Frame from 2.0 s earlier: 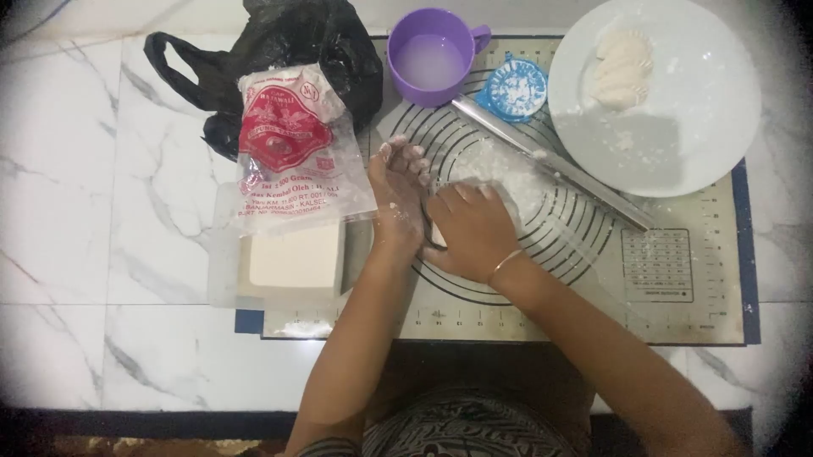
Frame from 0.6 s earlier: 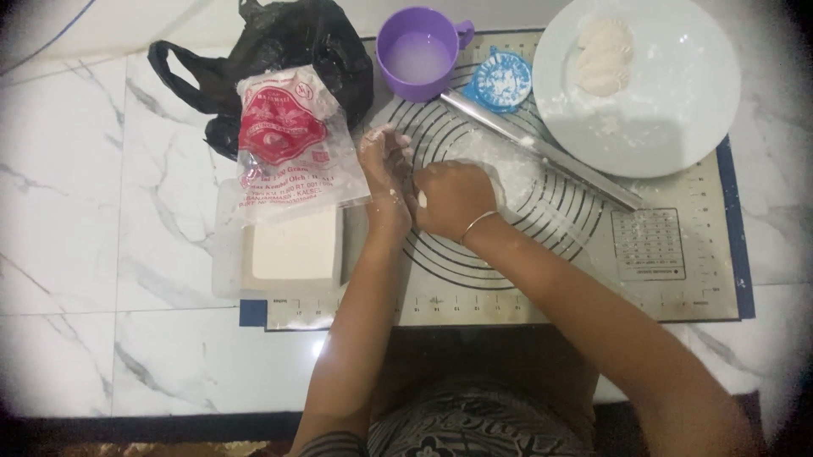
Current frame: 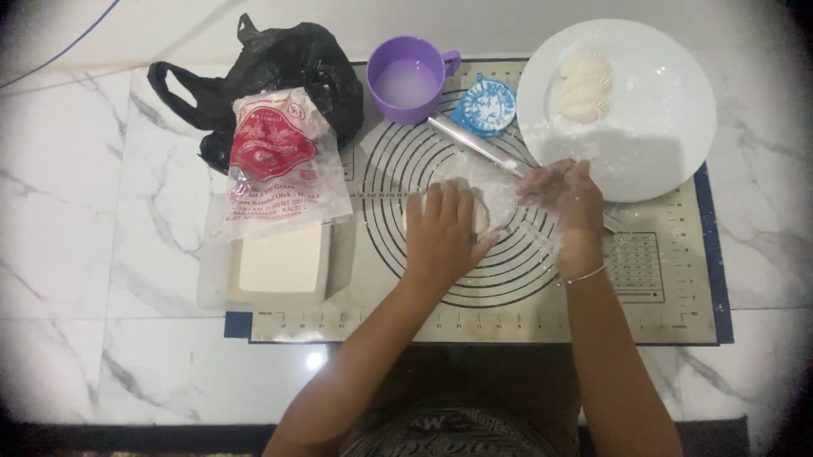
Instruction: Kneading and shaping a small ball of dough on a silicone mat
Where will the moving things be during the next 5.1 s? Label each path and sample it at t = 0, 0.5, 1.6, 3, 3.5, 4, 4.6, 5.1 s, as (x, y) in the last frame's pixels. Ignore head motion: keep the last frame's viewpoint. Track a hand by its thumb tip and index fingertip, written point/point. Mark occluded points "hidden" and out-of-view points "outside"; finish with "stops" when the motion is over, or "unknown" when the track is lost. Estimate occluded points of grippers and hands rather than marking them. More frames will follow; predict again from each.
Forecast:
small white dough ball: (452, 212) (462, 197) (447, 183) (471, 191) stops
left hand: (498, 237)/(467, 191) (498, 207)/(472, 175) (460, 168)/(458, 162) (496, 181)/(486, 200) (495, 178)/(486, 197) stops
right hand: (585, 157)/(540, 178) (594, 163)/(545, 186) (562, 171)/(518, 200) (542, 175)/(505, 200) stops

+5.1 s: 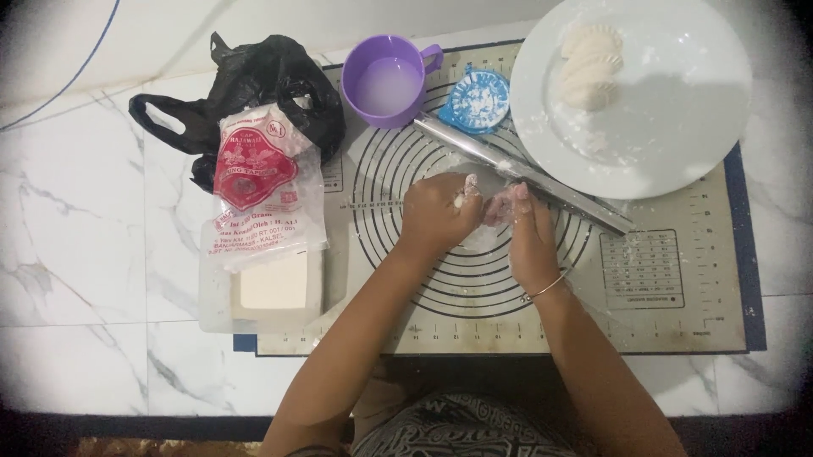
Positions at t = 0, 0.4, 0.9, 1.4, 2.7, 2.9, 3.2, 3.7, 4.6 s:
small white dough ball: (452, 202) (454, 202) (455, 244) hidden (464, 238) (462, 236) (462, 237) (445, 234) (443, 226)
left hand: (473, 191)/(462, 214) (473, 189)/(463, 213) (479, 244)/(480, 205) (512, 286)/(457, 231) (485, 245)/(473, 221) (487, 248)/(474, 222) (488, 250)/(476, 225) (476, 240)/(460, 217) (465, 245)/(467, 206)
right hand: (525, 187)/(490, 212) (525, 187)/(491, 211) (536, 188)/(498, 213) (540, 187)/(500, 214) (551, 189)/(507, 216) (549, 190)/(506, 216) (548, 190)/(505, 216) (540, 191)/(501, 219) (485, 244)/(479, 233)

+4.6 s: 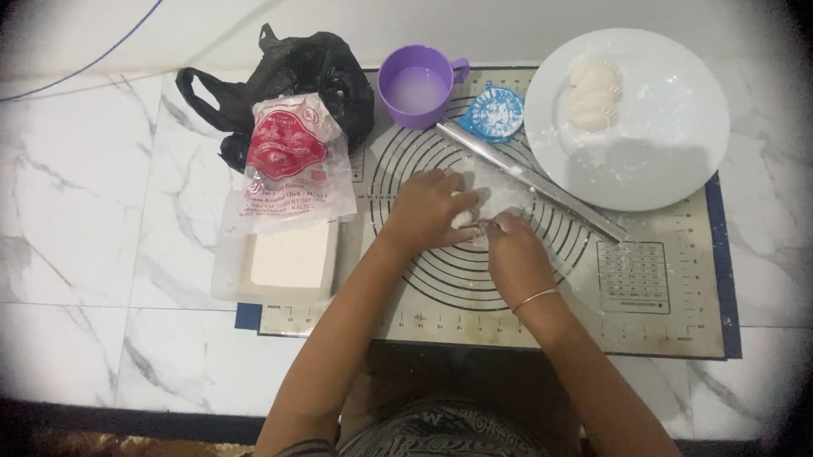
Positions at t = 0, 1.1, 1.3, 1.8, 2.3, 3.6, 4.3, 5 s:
small white dough ball: (457, 216) (466, 214) (461, 221) (446, 214) (445, 224) (430, 209) (441, 175) (441, 209)
left hand: (476, 236)/(481, 199) (496, 212)/(491, 187) (431, 166)/(458, 159) (397, 162)/(446, 160) (393, 168)/(437, 164) (359, 160)/(394, 160) (356, 155)/(389, 149) (355, 156)/(394, 153)
right hand: (493, 238)/(487, 229) (516, 234)/(515, 215) (492, 236)/(495, 216) (450, 211)/(445, 190) (451, 257)/(456, 208) (406, 209)/(423, 203) (417, 178)/(435, 180) (465, 209)/(440, 188)

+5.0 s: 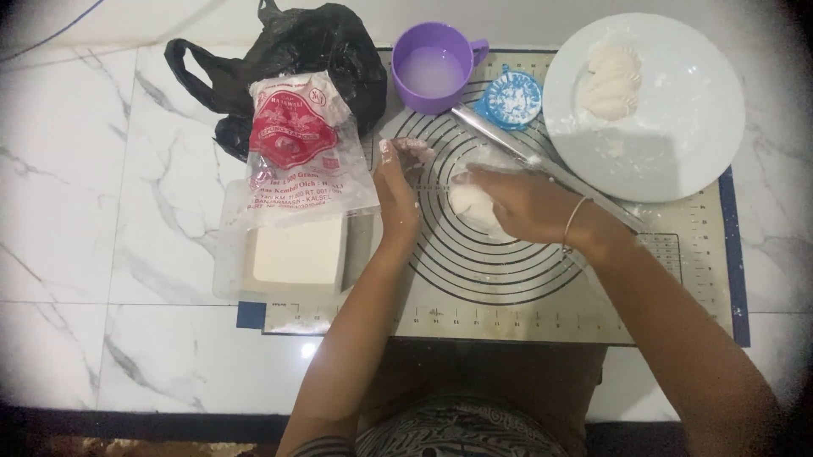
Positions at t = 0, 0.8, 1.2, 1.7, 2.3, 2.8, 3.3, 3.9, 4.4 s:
small white dough ball: (471, 201) (466, 195) (468, 193) (462, 197) (459, 196) (456, 191) (469, 201) (458, 193) (456, 191)
right hand: (500, 201)/(469, 179) (463, 190)/(466, 171) (451, 206)/(460, 161) (436, 212)/(453, 180) (442, 196)/(450, 178) (443, 194)/(453, 179) (453, 238)/(447, 185) (434, 204)/(434, 174) (433, 195)/(440, 173)

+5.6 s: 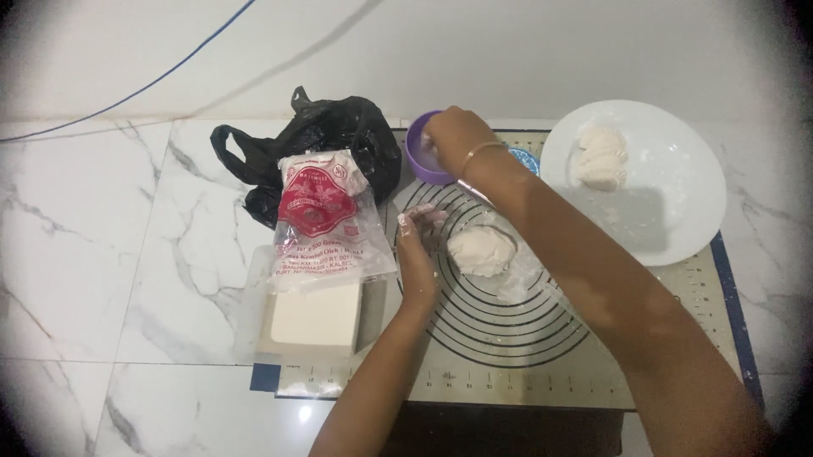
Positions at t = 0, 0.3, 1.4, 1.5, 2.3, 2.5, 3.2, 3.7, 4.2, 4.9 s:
small white dough ball: (480, 250) (475, 255) (459, 244) (459, 247) (454, 241) (460, 236) (465, 251) hidden hidden (473, 236)
left hand: (403, 214)/(430, 203) (395, 211)/(421, 200) (396, 209)/(429, 204) (394, 210)/(428, 205) (393, 209)/(425, 205) (389, 210)/(421, 206) (388, 212)/(418, 208) (397, 208)/(423, 205) (404, 209)/(426, 205) (438, 210)/(454, 208)
right hand: (440, 156)/(439, 155) (474, 246)/(466, 239) (444, 249)/(445, 225) (445, 246)/(446, 228) (442, 228)/(450, 229) (444, 225)/(454, 226) (445, 273)/(455, 224) (429, 261)/(431, 247) (421, 270)/(436, 258) (488, 236)/(480, 216)

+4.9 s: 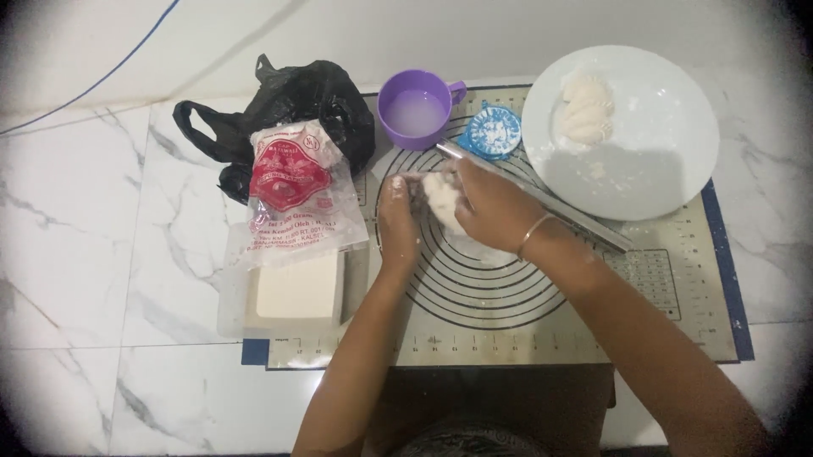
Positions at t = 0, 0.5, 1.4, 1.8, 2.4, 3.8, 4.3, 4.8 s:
small white dough ball: (443, 202) (434, 209) (444, 201) (454, 229) (458, 216) (468, 250) (474, 251) (475, 254)
left hand: (404, 177)/(424, 174) (484, 226)/(446, 179) (480, 204)/(454, 176) (493, 251)/(471, 201) (483, 211)/(465, 210) (495, 275)/(491, 222) (501, 256)/(473, 233) (497, 261)/(482, 237)
right hand: (458, 201)/(451, 181) (511, 220)/(503, 207) (529, 224)/(518, 217) (518, 228)/(506, 221) stops

